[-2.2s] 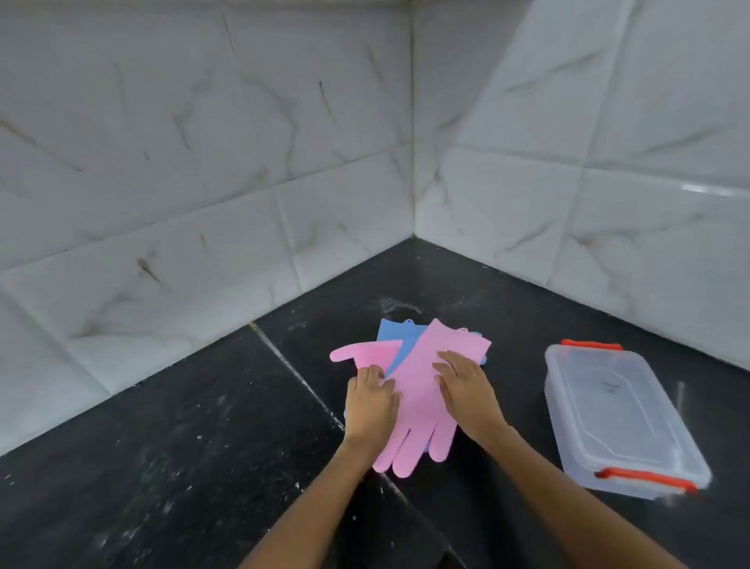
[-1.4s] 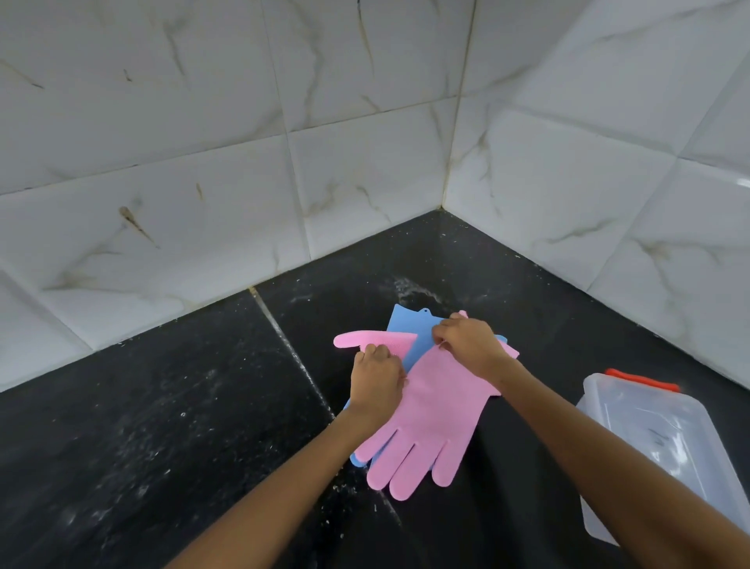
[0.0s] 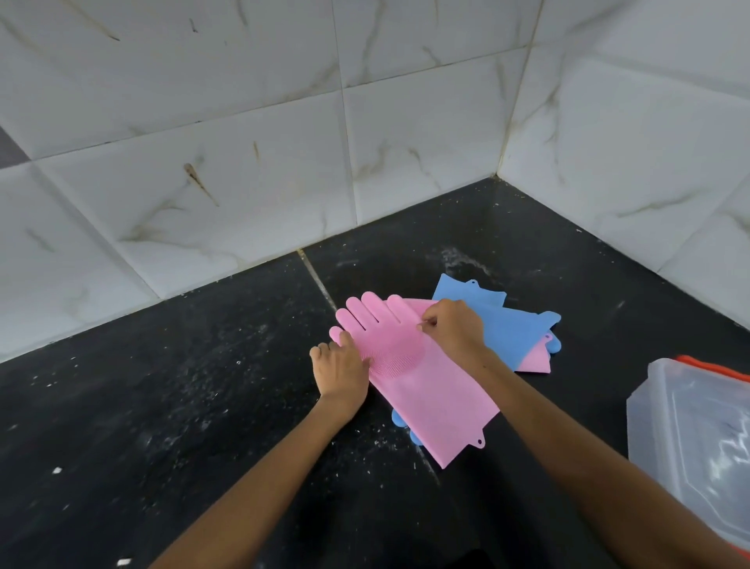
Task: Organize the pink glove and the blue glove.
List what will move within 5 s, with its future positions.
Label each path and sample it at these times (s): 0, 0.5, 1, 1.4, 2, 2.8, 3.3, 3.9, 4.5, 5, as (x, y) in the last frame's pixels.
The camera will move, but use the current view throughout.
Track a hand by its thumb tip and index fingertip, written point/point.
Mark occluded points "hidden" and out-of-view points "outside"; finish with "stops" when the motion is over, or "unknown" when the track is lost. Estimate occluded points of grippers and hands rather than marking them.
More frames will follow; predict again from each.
pink silicone glove: (416, 375) (351, 356) (330, 357) stops
pink silicone glove: (422, 307) (422, 307) (426, 324) (461, 327) (483, 307) (490, 372) (489, 372) (485, 332) (349, 350) (350, 353)
blue silicone glove: (506, 332) (506, 332) (474, 356) (505, 376) (513, 403) stops
left hand: (366, 353)/(341, 337) (305, 313)/(311, 297) (397, 334)/(403, 323) (442, 324)/(440, 316) (436, 278)/(443, 274) (456, 351)/(442, 345) (460, 362)/(435, 350) (461, 286)/(470, 268) (329, 308)/(340, 290) (317, 345)/(322, 329)
right hand: (420, 320)/(428, 327) (396, 342)/(392, 339) (440, 323)/(439, 299) (496, 320)/(489, 322) (532, 290)/(532, 292) (519, 351)/(523, 352) (511, 361)/(524, 358) (512, 301)/(513, 282) (400, 325)/(406, 308) (366, 352)/(378, 345)

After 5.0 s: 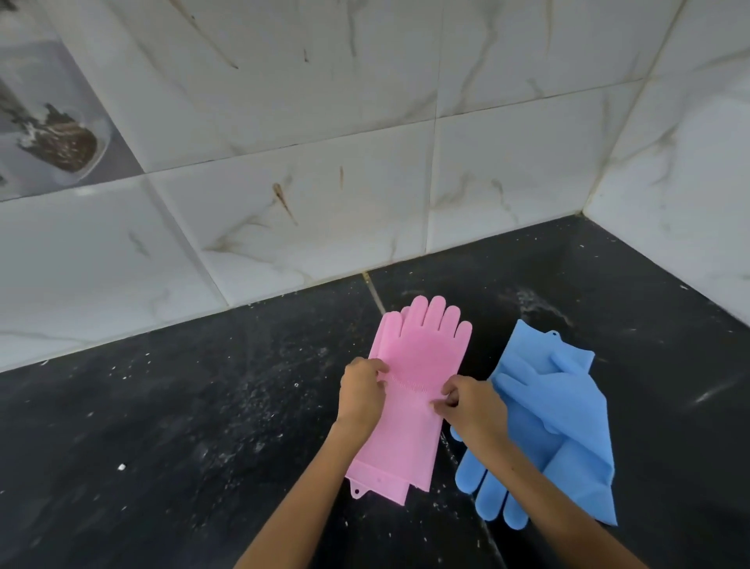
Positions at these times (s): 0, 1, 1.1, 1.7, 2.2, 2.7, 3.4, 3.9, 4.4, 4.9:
pink silicone glove: (410, 393) (389, 400) stops
blue silicone glove: (568, 428) (557, 425) (569, 435) (681, 491) (711, 492) (709, 507) (732, 528) outside outside (730, 552)
blue silicone glove: (518, 428) (518, 428) (518, 428) (518, 428) (518, 428) (518, 428) (518, 428) (518, 428) (518, 428) (551, 435)
left hand: (378, 381)/(385, 363) (471, 403)/(479, 399) (507, 422)/(512, 413) (592, 472)/(591, 459) (571, 458)/(580, 452) (561, 477)/(557, 455) (624, 444)/(605, 438) (589, 481)/(556, 470) (559, 490)/(564, 483) (552, 485)/(545, 455)
right hand: (430, 398)/(443, 391) (542, 409)/(551, 395) (552, 420)/(561, 403) (663, 495)/(661, 498) (590, 501)/(604, 461) (622, 527)/(596, 506) (616, 532)/(606, 515) (663, 525)/(671, 504) (660, 494)/(684, 475) (596, 470)/(609, 435)

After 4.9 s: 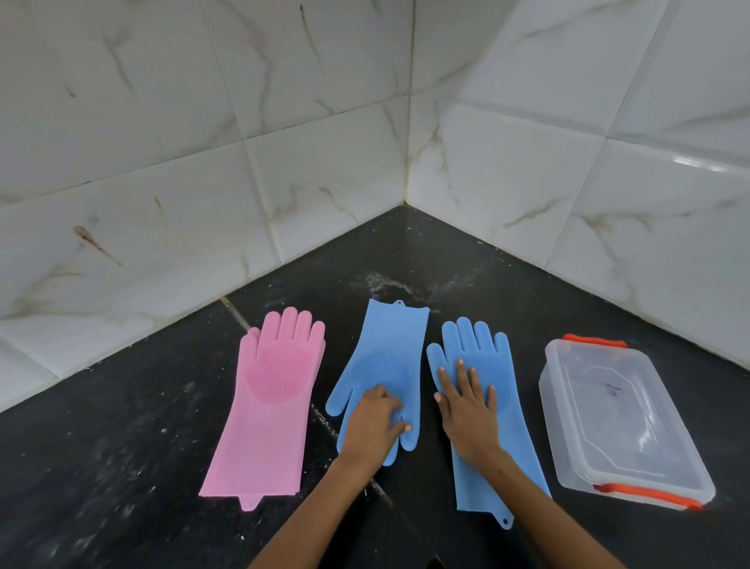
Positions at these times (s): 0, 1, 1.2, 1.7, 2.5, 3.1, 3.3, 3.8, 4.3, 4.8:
blue silicone glove: (383, 373) (367, 367) (399, 418) (415, 429) (387, 416) (386, 399) stops
left hand: (410, 417)/(403, 397) (350, 358)/(355, 356) (349, 382)/(357, 383) (359, 378)/(359, 374) (374, 383)/(373, 376) (409, 390)/(399, 354) (402, 390)/(394, 353) (409, 385)/(399, 352) (406, 389)/(397, 354) (403, 382)/(391, 348)
right hand: (441, 393)/(445, 364) (408, 381)/(388, 372) (393, 413)/(390, 408) (413, 368)/(414, 372) (446, 382)/(456, 379) (444, 379)/(454, 356) (446, 378)/(454, 361) (447, 383)/(454, 354) stops

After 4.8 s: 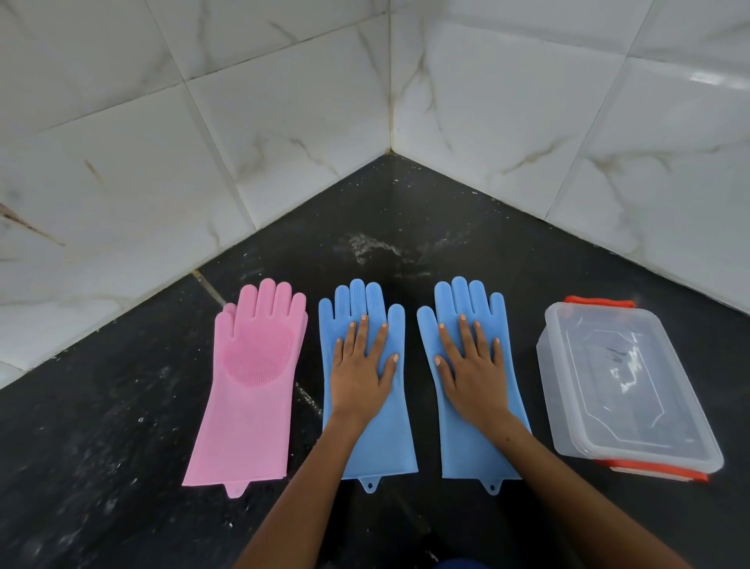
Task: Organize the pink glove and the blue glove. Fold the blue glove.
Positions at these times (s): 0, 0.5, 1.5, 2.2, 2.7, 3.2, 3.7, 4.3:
blue silicone glove: (471, 382) (471, 382) (494, 400) (360, 399) (355, 393) (349, 385) (341, 392) (339, 393)
blue silicone glove: (366, 384) (366, 384) (366, 384) (366, 384) (366, 384) (350, 386) (344, 391) (345, 391)
left hand: (393, 355)/(378, 319) (396, 350)/(392, 322) (505, 331)/(493, 341) (337, 340)/(325, 356) (335, 331)/(328, 335) (331, 360)/(326, 358) (307, 382)/(316, 366) (310, 388)/(330, 383)
right hand: (439, 356)/(447, 324) (439, 358)/(447, 324) (502, 380)/(503, 367) (375, 372)/(379, 356) (403, 330)/(400, 326) (398, 356)/(404, 351) (394, 387)/(396, 384) (404, 388)/(384, 368)

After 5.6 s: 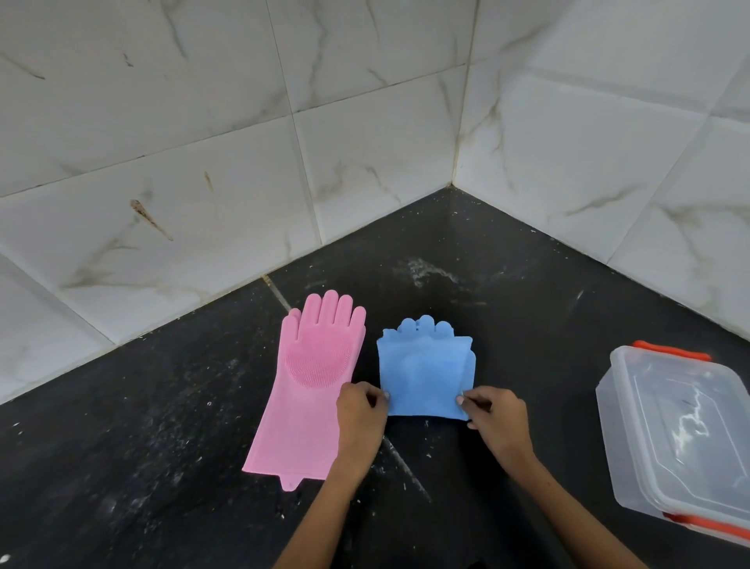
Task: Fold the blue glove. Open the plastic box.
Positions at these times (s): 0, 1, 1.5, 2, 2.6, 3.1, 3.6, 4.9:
blue silicone glove: (425, 372) (425, 369) (424, 366) (423, 368) (424, 369) (451, 358) (447, 363) (435, 360)
blue silicone glove: (424, 374) (424, 371) (423, 367) (422, 367) (424, 369) (450, 361) (447, 365) (434, 370)
clear plastic box with red latches: (677, 440) (677, 440) (677, 440) (677, 440) (677, 440) (677, 440) (677, 440) (700, 444)
clear plastic lid: (688, 432) (688, 432) (688, 432) (688, 432) (688, 432) (688, 432) (688, 432) (711, 438)
left hand: (384, 391)/(389, 394) (391, 380)/(387, 388) (403, 382)/(391, 351) (413, 367)/(413, 358) (402, 347)/(408, 322) (424, 363)/(409, 360) (448, 342)/(444, 315) (543, 352)/(545, 325)
right hand: (460, 398)/(457, 403) (456, 397)/(468, 371) (411, 362)/(416, 335) (431, 361)/(436, 338) (425, 401)/(426, 383) (504, 378)/(488, 360) (455, 348)/(461, 322) (593, 402)/(638, 342)

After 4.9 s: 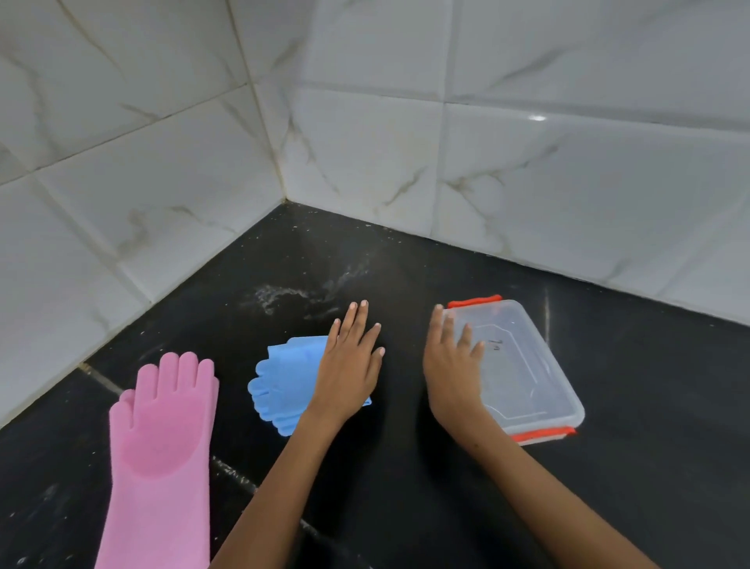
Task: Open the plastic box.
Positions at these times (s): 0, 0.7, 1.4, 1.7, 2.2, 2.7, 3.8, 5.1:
clear plastic box with red latches: (511, 371) (448, 377) (434, 371) (440, 374) (439, 373) (437, 375) (435, 422) (442, 430)
clear plastic lid: (514, 364) (449, 370) (435, 364) (441, 368) (439, 365) (437, 367) (432, 414) (527, 387)
left hand: (378, 343)/(376, 316) (450, 346)/(445, 311) (437, 342)/(422, 309) (435, 342)/(422, 308) (362, 338)/(366, 345) (349, 348)/(349, 334) (406, 482)/(348, 363) (425, 421)/(399, 362)
right hand: (434, 368)/(446, 305) (474, 358)/(484, 326) (505, 330)/(499, 319) (447, 328)/(456, 301) (419, 334)/(429, 304) (419, 333)/(425, 305) (428, 470)/(398, 380) (454, 366)/(486, 331)

